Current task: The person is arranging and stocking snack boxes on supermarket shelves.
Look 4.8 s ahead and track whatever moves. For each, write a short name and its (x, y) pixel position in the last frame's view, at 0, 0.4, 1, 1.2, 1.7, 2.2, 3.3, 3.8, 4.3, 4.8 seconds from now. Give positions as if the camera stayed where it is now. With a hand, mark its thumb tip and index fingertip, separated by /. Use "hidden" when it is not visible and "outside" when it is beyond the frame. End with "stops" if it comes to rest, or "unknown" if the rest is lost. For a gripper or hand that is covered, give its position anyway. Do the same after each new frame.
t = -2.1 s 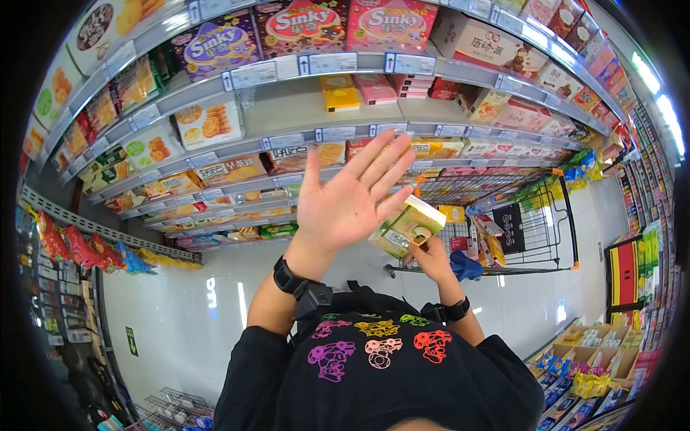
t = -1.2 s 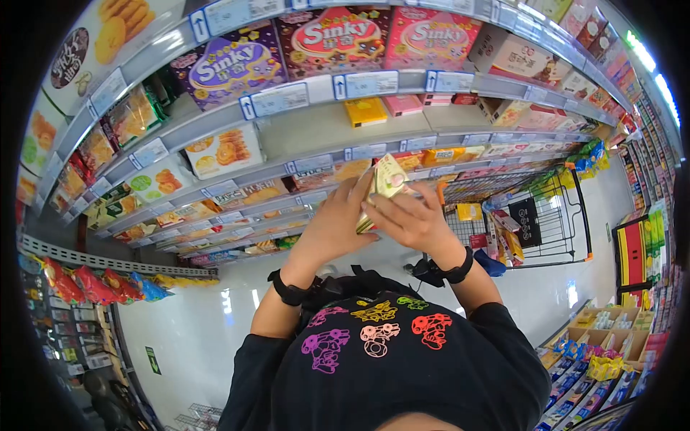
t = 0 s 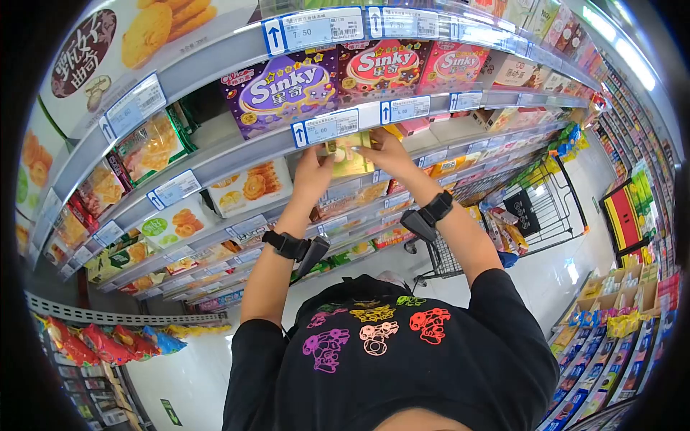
light green snack box: (349, 155) (336, 150) stops
yellow snack box: (394, 133) (394, 133) (394, 133) (394, 133) (394, 133) (377, 140) (380, 140) (380, 140) (374, 140) (373, 138)
right hand: (357, 146)/(358, 128) (343, 145)/(347, 129) (341, 141)/(347, 129) (343, 138)/(350, 135) (347, 138)/(355, 136) (375, 148)/(379, 132) (404, 135)/(407, 120) (404, 133)/(407, 123) (368, 144)/(375, 130) (368, 149)/(376, 129)

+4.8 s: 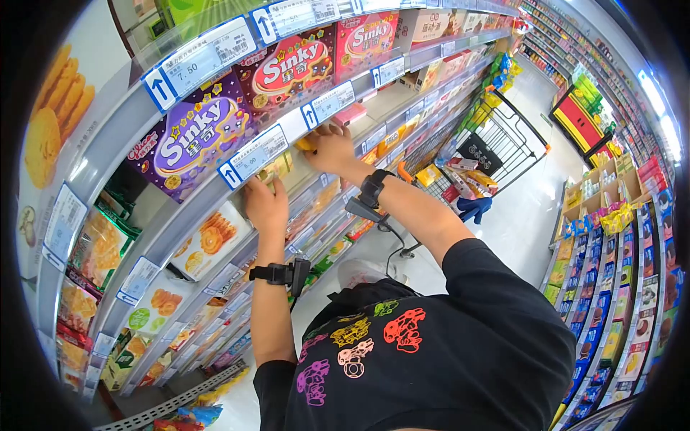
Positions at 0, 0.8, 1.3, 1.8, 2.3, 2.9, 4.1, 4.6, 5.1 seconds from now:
yellow snack box: (307, 142) (313, 136) (313, 136) (313, 136) (313, 136) (313, 136) (313, 136) (313, 136) (316, 115)
pink snack box: (349, 115) (346, 115) (362, 109) (427, 132) (443, 127) (403, 82) hidden (388, 76) (388, 76)
left hand: (275, 178)/(247, 167) (279, 177)/(247, 169) (294, 193)/(277, 174) (396, 156)/(399, 152) (422, 136)/(418, 132) (387, 90)/(372, 81) (362, 84)/(351, 82) (367, 85)/(344, 83) (325, 125)/(299, 108)
right hand: (306, 155)/(307, 133) (334, 125)/(359, 104) (358, 121)/(374, 98) (434, 163)/(448, 139) (453, 161)/(465, 135) (404, 96)/(420, 78) (370, 86)/(380, 70) (386, 94)/(398, 76) (353, 135)/(350, 129)

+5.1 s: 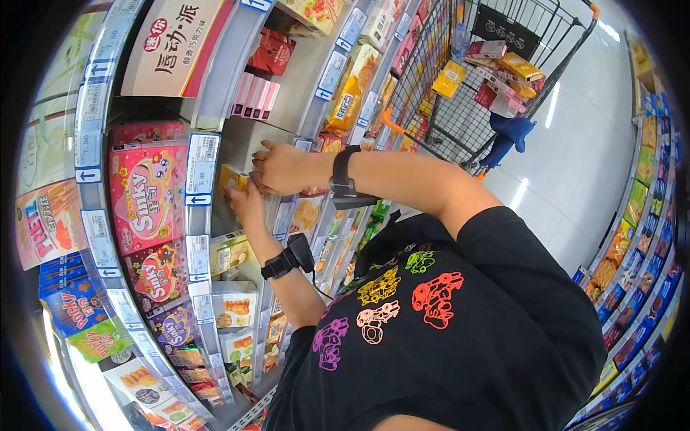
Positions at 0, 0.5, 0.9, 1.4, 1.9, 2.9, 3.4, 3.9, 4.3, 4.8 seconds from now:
pink snack box: (241, 95) (241, 95) (241, 95) (241, 95) (241, 95) (250, 112) (249, 110) (248, 109) (268, 119) (327, 99)
left hand: (248, 178)/(220, 179) (254, 180)/(239, 177) (252, 179)/(238, 174) (271, 187)/(248, 174) (452, 200)/(442, 184) (235, 153)/(232, 142) (243, 117)/(243, 109) (240, 116)/(243, 108) (230, 119)/(233, 109) (261, 114)/(241, 108)
right hand: (266, 188)/(265, 176) (267, 186)/(261, 175) (266, 187)/(261, 173) (310, 180)/(295, 176) (462, 180)/(468, 169) (255, 126)/(258, 81) (239, 117)/(237, 80) (255, 128)/(262, 79) (303, 135)/(303, 77) (370, 131)/(385, 72)

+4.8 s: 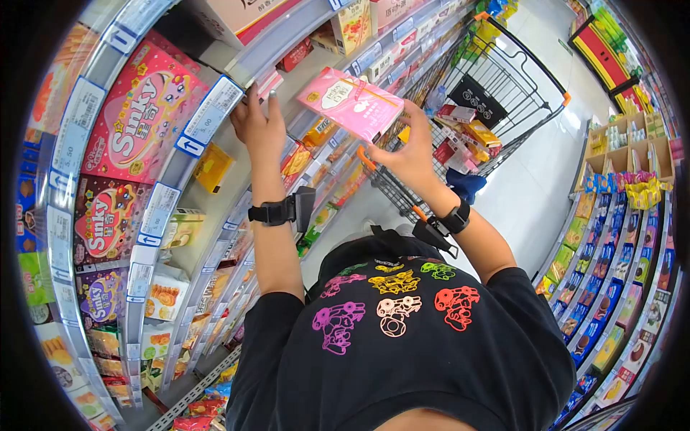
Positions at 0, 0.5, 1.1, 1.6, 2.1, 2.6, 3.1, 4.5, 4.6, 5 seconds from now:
pink snack box: (350, 105) (349, 115) (347, 113) (428, 155) (430, 170) (437, 178) (436, 194) (443, 193) stops
left hand: (272, 96)/(254, 83) (350, 143)/(338, 160) (352, 137)/(350, 134) (425, 156)/(424, 163) (422, 163)/(427, 167) (425, 174)/(430, 178) (441, 192)/(444, 195) (472, 167)/(458, 173) (473, 163)/(461, 171) (475, 153)/(464, 162)
right hand: (370, 144)/(402, 102) (369, 159)/(393, 122) (358, 164)/(379, 127) (441, 165)/(441, 165) (438, 163)/(436, 167) (441, 167)/(439, 171) (441, 198)/(445, 195) (470, 159)/(466, 162) (467, 152)/(468, 161) (469, 137)/(465, 148)

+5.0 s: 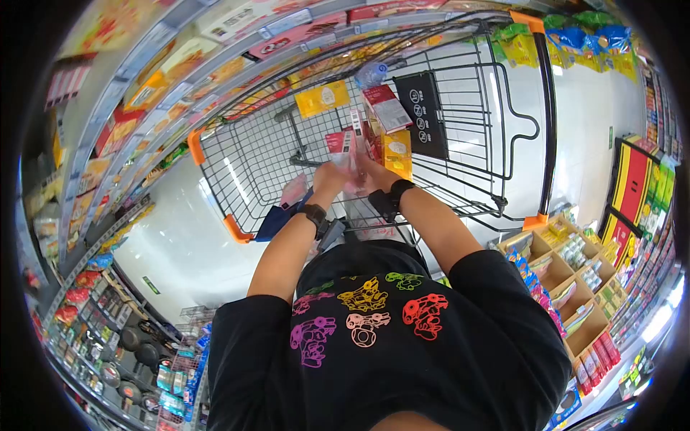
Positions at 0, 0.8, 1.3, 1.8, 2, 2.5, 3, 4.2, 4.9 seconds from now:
pink snack box: (354, 172) (221, 310) (211, 349) (224, 362) (217, 351) (205, 309) (273, 212) hidden (291, 205)
left hand: (354, 175)/(337, 174) (220, 340)/(205, 340) (222, 371)/(197, 370) (225, 411)/(198, 396) (215, 394)/(198, 391) (203, 363)/(183, 359) (253, 238)/(248, 223) (345, 173)/(346, 165) (392, 195)/(396, 183)
right hand: (357, 153)/(348, 161) (222, 364)/(203, 356) (220, 385)/(189, 391) (247, 403)/(201, 384) (236, 390)/(195, 367) (235, 338)/(199, 315) (273, 224)/(269, 209) (378, 161)/(410, 147) (403, 157)/(402, 154)

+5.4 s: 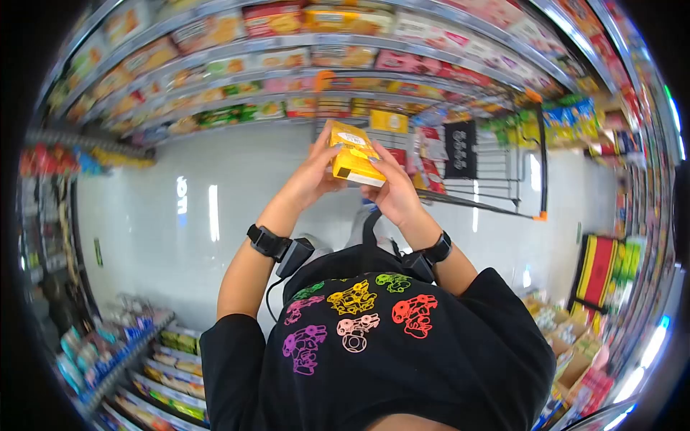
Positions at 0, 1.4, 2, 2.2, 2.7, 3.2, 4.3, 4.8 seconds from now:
yellow snack box: (356, 154) (270, 69) (217, 21) outside outside outside outside outside
left hand: (336, 148)/(331, 125) (246, 82)/(242, 55) (202, 44)/(217, 12) (208, 21)/outside outside stops
right hand: (377, 163)/(372, 146) (282, 99)/(299, 56) (207, 49)/(238, 8) (223, 18)/outside outside outside outside outside

